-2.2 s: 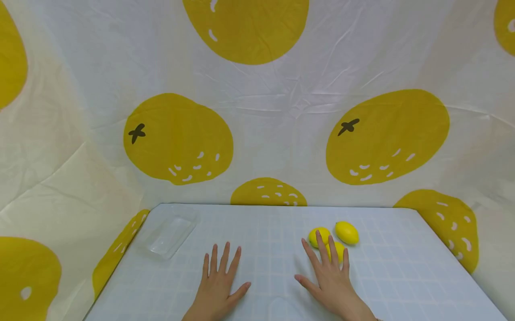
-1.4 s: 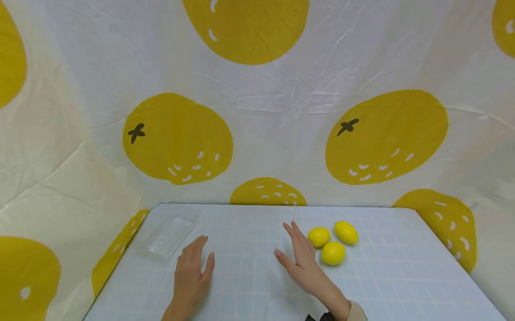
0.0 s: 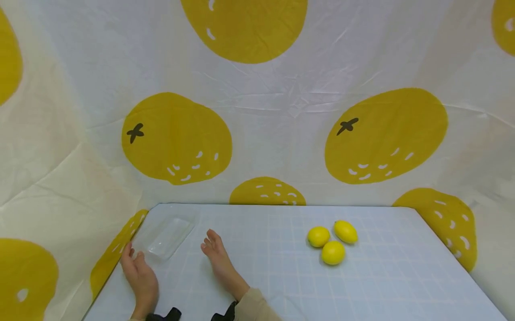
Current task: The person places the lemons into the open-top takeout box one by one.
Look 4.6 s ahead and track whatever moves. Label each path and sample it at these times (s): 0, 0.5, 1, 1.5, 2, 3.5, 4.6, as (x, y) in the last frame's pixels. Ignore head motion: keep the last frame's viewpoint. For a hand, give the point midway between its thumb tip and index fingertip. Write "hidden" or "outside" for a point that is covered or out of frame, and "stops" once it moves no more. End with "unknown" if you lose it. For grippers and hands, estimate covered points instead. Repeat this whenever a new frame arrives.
clear plastic takeout box: (167, 235) (167, 235) (170, 235) (174, 234) (177, 233) (194, 237) (221, 245)
left hand: (127, 251) (123, 251) (133, 247) (139, 240) (144, 239) (163, 245) (193, 256)
right hand: (203, 239) (181, 255) (179, 257) (180, 255) (180, 255) (202, 260) (235, 270)

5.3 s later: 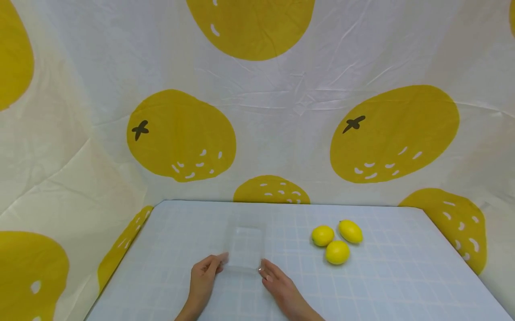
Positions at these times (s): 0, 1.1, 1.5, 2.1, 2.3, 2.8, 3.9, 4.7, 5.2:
clear plastic takeout box: (245, 246) (278, 249) stops
left hand: (222, 258) (257, 270) (258, 266) (257, 264) (256, 260) (251, 257) (269, 257) stops
right hand: (264, 271) (306, 273) (305, 272) (305, 271) (305, 270) (314, 264) (313, 234) stops

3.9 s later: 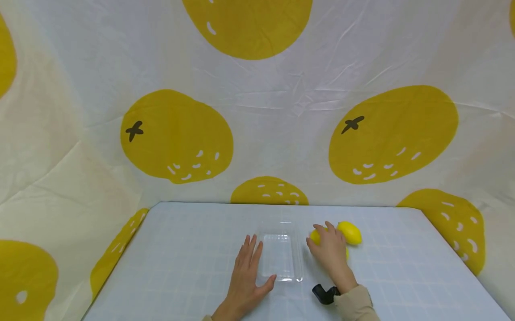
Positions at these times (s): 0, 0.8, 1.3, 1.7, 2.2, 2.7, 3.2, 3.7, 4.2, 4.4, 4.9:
yellow lemon: (320, 236) (320, 237) (319, 237) (316, 233) (298, 227) (279, 234) (273, 242) stops
right hand: (312, 236) (312, 239) (312, 239) (309, 233) (292, 227) (273, 234) (267, 244) (268, 241) stops

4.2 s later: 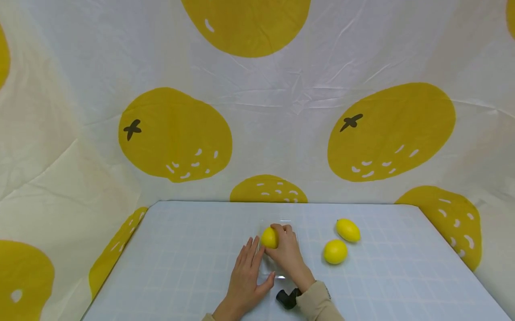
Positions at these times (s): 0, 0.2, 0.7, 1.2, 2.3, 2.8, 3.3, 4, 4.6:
yellow lemon: (336, 251) (336, 251) (336, 251) (336, 251) (335, 252) (327, 256) (322, 259) stops
right hand: (267, 240) (268, 239) (268, 238) (272, 236) (327, 249) (320, 253) (312, 256) (310, 261) (312, 255)

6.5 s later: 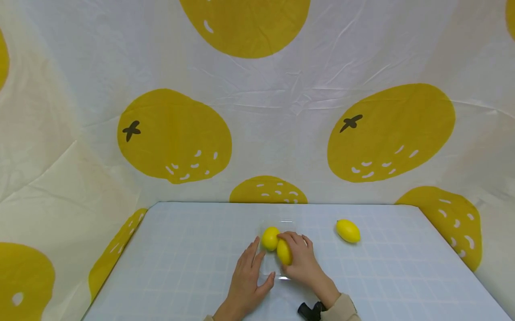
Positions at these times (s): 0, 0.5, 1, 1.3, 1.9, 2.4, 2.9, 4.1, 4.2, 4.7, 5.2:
yellow lemon: (348, 231) (348, 231) (348, 231) (348, 231) (348, 231) (348, 231) (345, 230) (341, 235) (340, 234) (329, 228) (301, 235)
right hand: (280, 254) (282, 253) (282, 251) (279, 254) (326, 217) (343, 224) (344, 231) (338, 235) (337, 234) (325, 228) (295, 236)

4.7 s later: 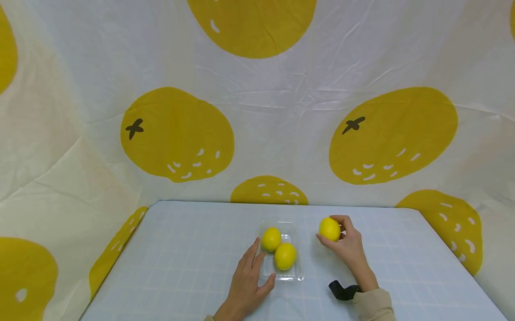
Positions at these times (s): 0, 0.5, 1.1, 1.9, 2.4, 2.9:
yellow lemon: (330, 229) (302, 236) (278, 253) (272, 258) stops
right hand: (325, 229) (295, 236) (269, 255) (264, 255) (263, 259) (262, 261)

